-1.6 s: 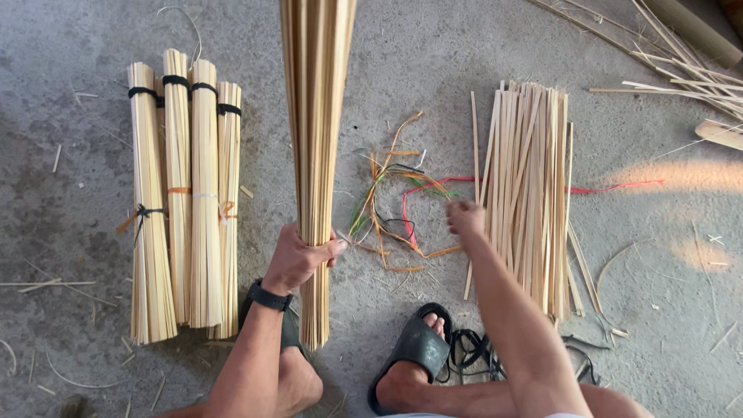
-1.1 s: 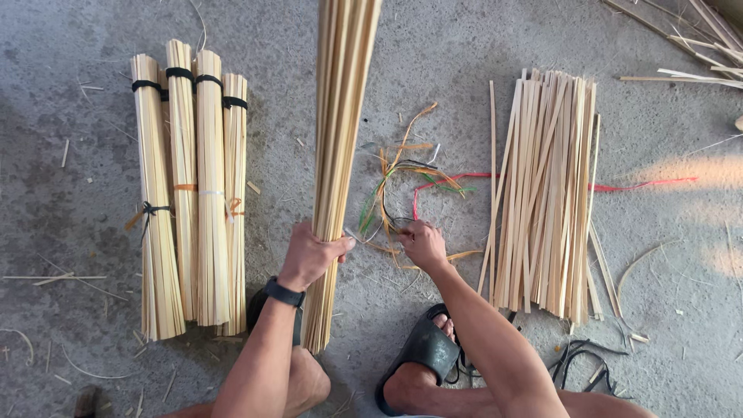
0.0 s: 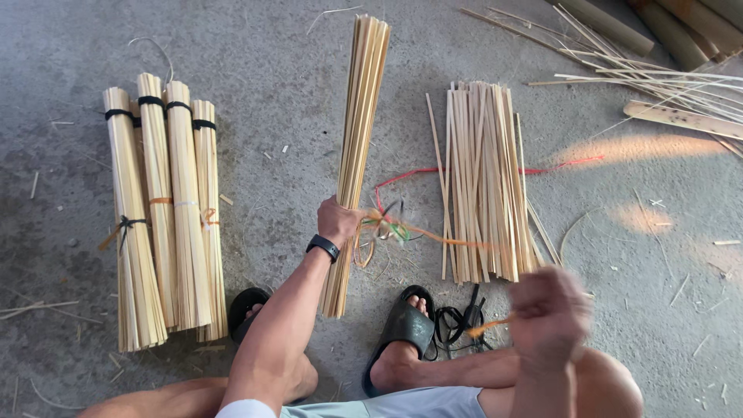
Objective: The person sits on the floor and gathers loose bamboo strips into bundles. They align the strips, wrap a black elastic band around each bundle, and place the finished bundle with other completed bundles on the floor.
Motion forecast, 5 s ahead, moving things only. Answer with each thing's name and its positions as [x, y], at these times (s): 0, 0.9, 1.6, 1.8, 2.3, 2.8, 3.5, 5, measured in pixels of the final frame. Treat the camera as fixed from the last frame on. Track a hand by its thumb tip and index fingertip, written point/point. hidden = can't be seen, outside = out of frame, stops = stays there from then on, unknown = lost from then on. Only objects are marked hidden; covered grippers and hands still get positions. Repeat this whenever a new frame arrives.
bundle of bamboo strips: [353, 174] [391, 224] [375, 254] [377, 262] [334, 223] [335, 248] [328, 239] [301, 249]
orange tie string: [459, 243] [357, 246] [363, 255] [367, 260] [335, 245] [326, 242] [285, 255] [278, 251]
tangle of colored strings: [385, 229] [360, 249] stops
left hand: [364, 212]/[355, 211] [363, 283]/[366, 263] [351, 265]/[353, 250] [352, 269]/[356, 247] [325, 260]/[324, 244] [326, 254]/[325, 240] [316, 251]/[305, 251] [309, 253]/[307, 246]
right hand: [556, 274]/[542, 302] [387, 263]/[383, 268] [363, 215]/[370, 215] [363, 239]/[367, 231] [341, 260]/[358, 233] [330, 248]/[331, 228] [311, 266]/[317, 272] [316, 258]/[316, 258]

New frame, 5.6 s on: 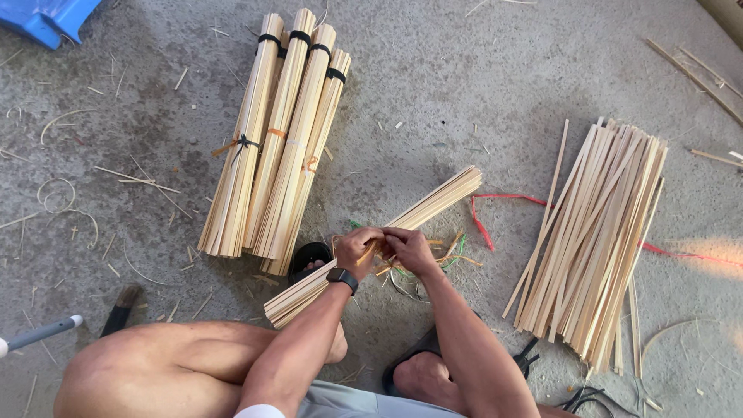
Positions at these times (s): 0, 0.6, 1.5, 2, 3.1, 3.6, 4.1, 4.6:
bundle of bamboo strips: [377, 242] [376, 246] [381, 248] [388, 253] [385, 244] [379, 246] [373, 242] [486, 170]
orange tie string: [377, 243] [377, 245] [378, 246] [374, 242] [386, 247] [381, 245] [372, 238] [410, 201]
left hand: [381, 235]/[384, 232] [373, 229]/[370, 226] [363, 219]/[369, 220] [371, 241]/[379, 235] [387, 246]/[390, 243] [382, 236]/[380, 231] [375, 258]/[366, 238] [427, 216]/[421, 195]
right hand: [385, 234]/[376, 229] [388, 256]/[393, 258] [394, 236]/[390, 255] [371, 256]/[375, 263] [391, 253]/[389, 248] [392, 245]/[391, 240] [412, 234]/[417, 235] [479, 167]/[499, 153]

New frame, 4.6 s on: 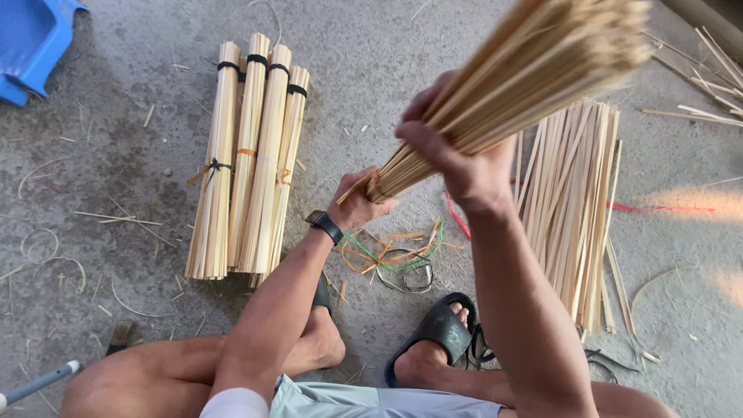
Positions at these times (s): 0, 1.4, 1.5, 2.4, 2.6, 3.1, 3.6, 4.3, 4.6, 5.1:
bundle of bamboo strips: [435, 145] [407, 129] [413, 131] [336, 268] [347, 287] [314, 287] [323, 287] [321, 289] [318, 293] [325, 292]
orange tie string: [371, 185] hidden hidden hidden hidden [288, 291] [294, 300] [296, 302] [293, 302] [293, 310]
black elastic band: [482, 348] [482, 348] [482, 348] [508, 356] [509, 346] [504, 339] [407, 236] [402, 243] stops
left hand: [397, 202]/[389, 183] [438, 164]/[414, 98] [417, 136]/[415, 89] [396, 253]/[382, 232] [398, 267]/[388, 250] [403, 266]/[387, 246] [403, 259]/[391, 240] [411, 263]/[396, 239] [414, 292]/[398, 242] [409, 262]/[397, 235]
right hand: [411, 134]/[428, 119] [369, 128]/[412, 73] [365, 128]/[408, 80] [507, 340]/[517, 352] [511, 311]/[513, 317] [496, 324]/[506, 327] [417, 254]/[408, 261] [408, 254]/[405, 266] [410, 254]/[410, 270] [408, 254]/[410, 262]

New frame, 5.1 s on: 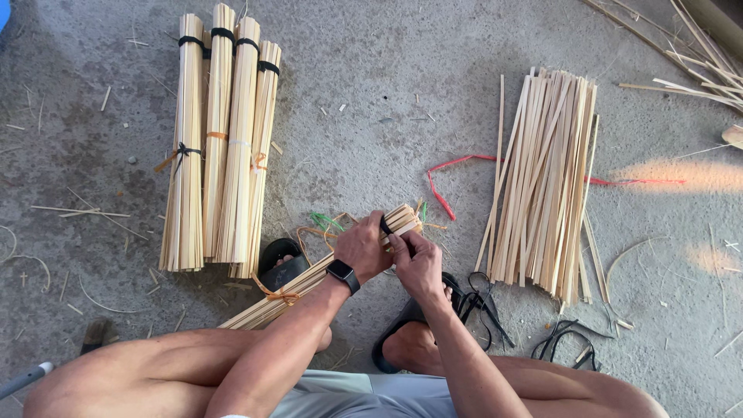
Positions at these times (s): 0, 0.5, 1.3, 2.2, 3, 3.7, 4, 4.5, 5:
bundle of bamboo strips: [311, 276] [307, 272] [303, 273] [298, 265] [276, 247] [305, 290] [298, 271] stops
orange tie string: [279, 296] [277, 289] [276, 291] [271, 284] [250, 265] [277, 295] [269, 279] stops
black elastic band: [387, 229] [387, 237] [379, 217] [377, 217] [348, 180] [397, 246] [382, 221] [376, 214] [377, 221]
left hand: [394, 242]/[382, 217] [386, 235]/[376, 220] [380, 232]/[371, 231] [380, 221]/[364, 217] [363, 186]/[347, 169] [410, 270]/[392, 231] [390, 237]/[378, 208] [384, 231]/[367, 199] [374, 236]/[372, 205]
right hand: [393, 235]/[395, 243] [398, 262]/[395, 267] [394, 251]/[396, 252] [413, 281]/[428, 291] [422, 251]/[427, 261] [386, 215]/[385, 214] [395, 240]/[409, 246] [380, 240]/[390, 247] [384, 244]/[392, 244]

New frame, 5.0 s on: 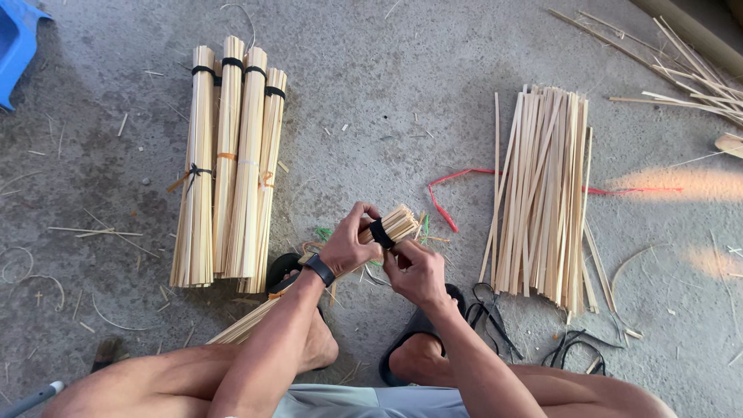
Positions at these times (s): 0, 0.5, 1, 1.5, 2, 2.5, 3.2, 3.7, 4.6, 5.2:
bundle of bamboo strips: [304, 279] [336, 261] [373, 149] [363, 149] [360, 151] [366, 137] [305, 69] [312, 73] [343, 129] [353, 137]
orange tie string: [276, 296] [310, 282] [348, 185] [342, 177] [340, 177] [347, 183] [296, 29] [307, 50] [322, 161] [324, 167]
black elastic band: [381, 233] [416, 213] [386, 141] [380, 142] [379, 144] [399, 65] hidden hidden [371, 101] [382, 118]
left hand: [378, 248]/[375, 218] [361, 268]/[365, 229] [374, 195]/[371, 176] [371, 186]/[367, 172] [368, 188]/[363, 173] [370, 187]/[358, 166] [337, 121]/[322, 110] [336, 131]/[314, 114] [358, 166]/[354, 154] [357, 168]/[354, 157]
right hand: [388, 255]/[396, 255] [393, 222]/[390, 219] [332, 141]/[346, 124] [319, 117]/[328, 113] [322, 125]/[331, 124] [333, 127]/[369, 78] [419, 238]/[415, 243] [386, 192]/[399, 179] [295, 121]/[302, 107] [311, 139]/[316, 128]

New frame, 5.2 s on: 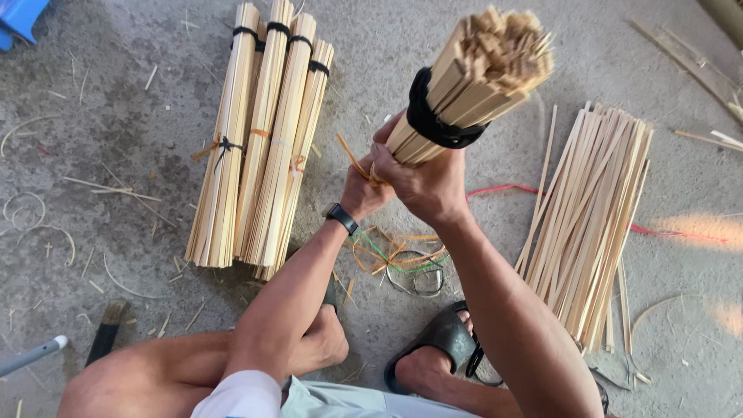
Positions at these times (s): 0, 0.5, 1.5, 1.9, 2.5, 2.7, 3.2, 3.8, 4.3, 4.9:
bundle of bamboo strips: [406, 145] [398, 138] [328, 70] [290, 91] [264, 140] [257, 146] stops
orange tie string: [371, 175] [371, 180] [317, 29] [284, 57] [265, 144] [272, 146] stops
black elastic band: [439, 125] [431, 94] hidden hidden [288, 31] [295, 39] [295, 39] [295, 39] [295, 39] hidden
bunch of loose bamboo strips: [600, 225] [600, 225] [600, 225] [600, 225] [600, 225] [600, 225] [597, 239] [612, 240] [671, 250] [394, 174]
left hand: [401, 175]/[399, 162] [403, 180]/[400, 156] [351, 74]/[329, 89] [311, 92]/[291, 100] [283, 173]/[226, 145] [283, 178]/[221, 141] [372, 200]/[365, 159] [390, 216]/[386, 183] [489, 266]/[473, 220] [432, 183]/[419, 169]
right hand: [373, 155]/[382, 144] [368, 147]/[378, 141] [456, 237]/[448, 238] [459, 240]/[452, 241] [515, 237]/[508, 240] [572, 240]/[591, 249] [573, 257]/[598, 265] [595, 256]/[602, 264] [644, 281]/[641, 264] [426, 278]/[450, 236]

